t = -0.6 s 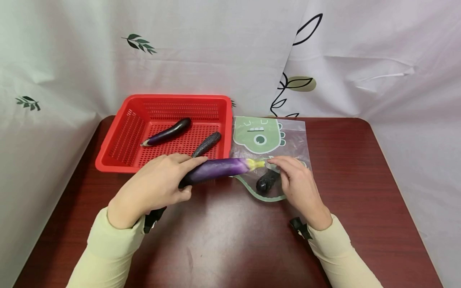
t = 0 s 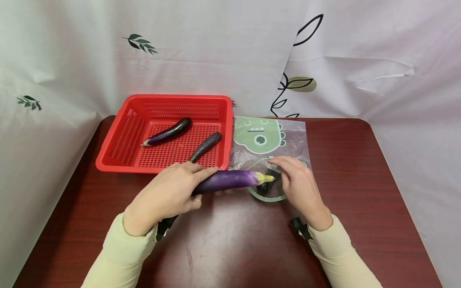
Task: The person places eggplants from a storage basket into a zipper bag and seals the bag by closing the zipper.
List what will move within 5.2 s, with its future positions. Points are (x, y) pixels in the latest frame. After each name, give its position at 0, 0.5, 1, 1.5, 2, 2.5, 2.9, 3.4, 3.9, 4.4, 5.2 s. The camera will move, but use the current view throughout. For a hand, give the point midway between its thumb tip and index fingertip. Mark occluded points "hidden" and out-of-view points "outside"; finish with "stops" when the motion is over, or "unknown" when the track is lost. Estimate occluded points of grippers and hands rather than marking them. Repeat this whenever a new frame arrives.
large purple eggplant with green stem: (228, 180) (237, 189) (238, 190) (242, 190) (248, 188) (255, 187) (260, 186) (264, 183) (267, 181) (269, 179) (273, 177)
left hand: (204, 183) (214, 192) (220, 193) (228, 192) (234, 191) (239, 191) (242, 188) (245, 186) (247, 184) (250, 184) (259, 182)

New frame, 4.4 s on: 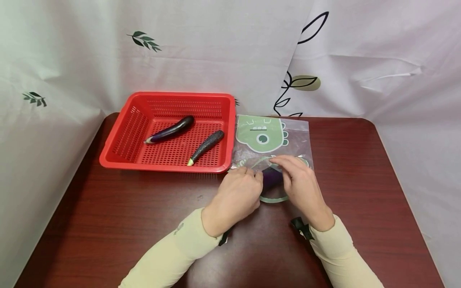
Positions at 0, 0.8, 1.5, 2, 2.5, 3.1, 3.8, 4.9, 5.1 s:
large purple eggplant with green stem: (272, 178) (275, 176) (278, 174) (278, 172) (276, 171) (277, 171) (275, 167) (272, 162) (272, 162)
left hand: (252, 183) (261, 180) (265, 176) (265, 170) (264, 168) (264, 168) (265, 178) stops

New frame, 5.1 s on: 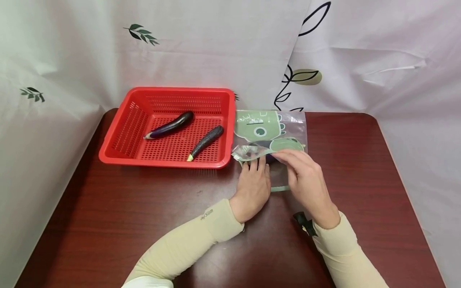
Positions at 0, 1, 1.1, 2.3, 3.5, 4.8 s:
left hand: (265, 173) (264, 179) (264, 179) (266, 191) (222, 164) (172, 130)

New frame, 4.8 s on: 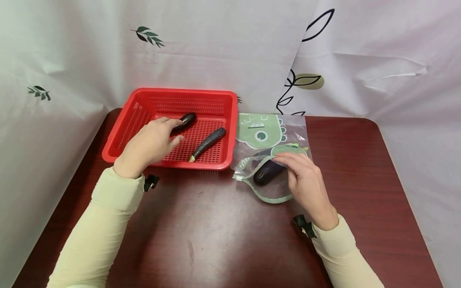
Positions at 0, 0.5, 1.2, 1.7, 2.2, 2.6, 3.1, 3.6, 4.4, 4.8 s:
left hand: (176, 131) (168, 127) (158, 125) (156, 123) (157, 123) (161, 126) (162, 130) (162, 132) stops

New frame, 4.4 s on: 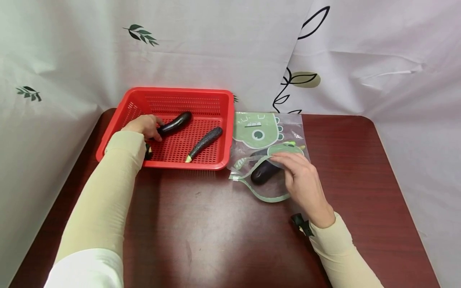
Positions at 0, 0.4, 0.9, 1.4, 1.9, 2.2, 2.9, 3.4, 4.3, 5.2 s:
curved glossy dark eggplant: (170, 126) (169, 127) (168, 125) (166, 122) (165, 120) (165, 119) (166, 114) (173, 112) (181, 118) (194, 129)
left hand: (156, 132) (154, 132) (152, 130) (151, 128) (149, 126) (149, 126) (150, 120) (156, 118) (165, 127) (180, 136)

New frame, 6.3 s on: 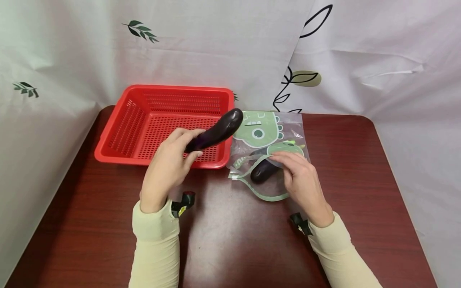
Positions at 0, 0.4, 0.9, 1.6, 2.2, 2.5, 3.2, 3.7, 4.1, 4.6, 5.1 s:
curved glossy dark eggplant: (212, 137) (222, 142) (231, 150) (235, 161) (239, 169) (241, 173) (248, 178) (254, 181) (259, 182) (264, 183) (271, 181)
left hand: (198, 142) (206, 148) (214, 154) (217, 164) (219, 171) (221, 175) (229, 185) (236, 186) (243, 186) (248, 185) (256, 184)

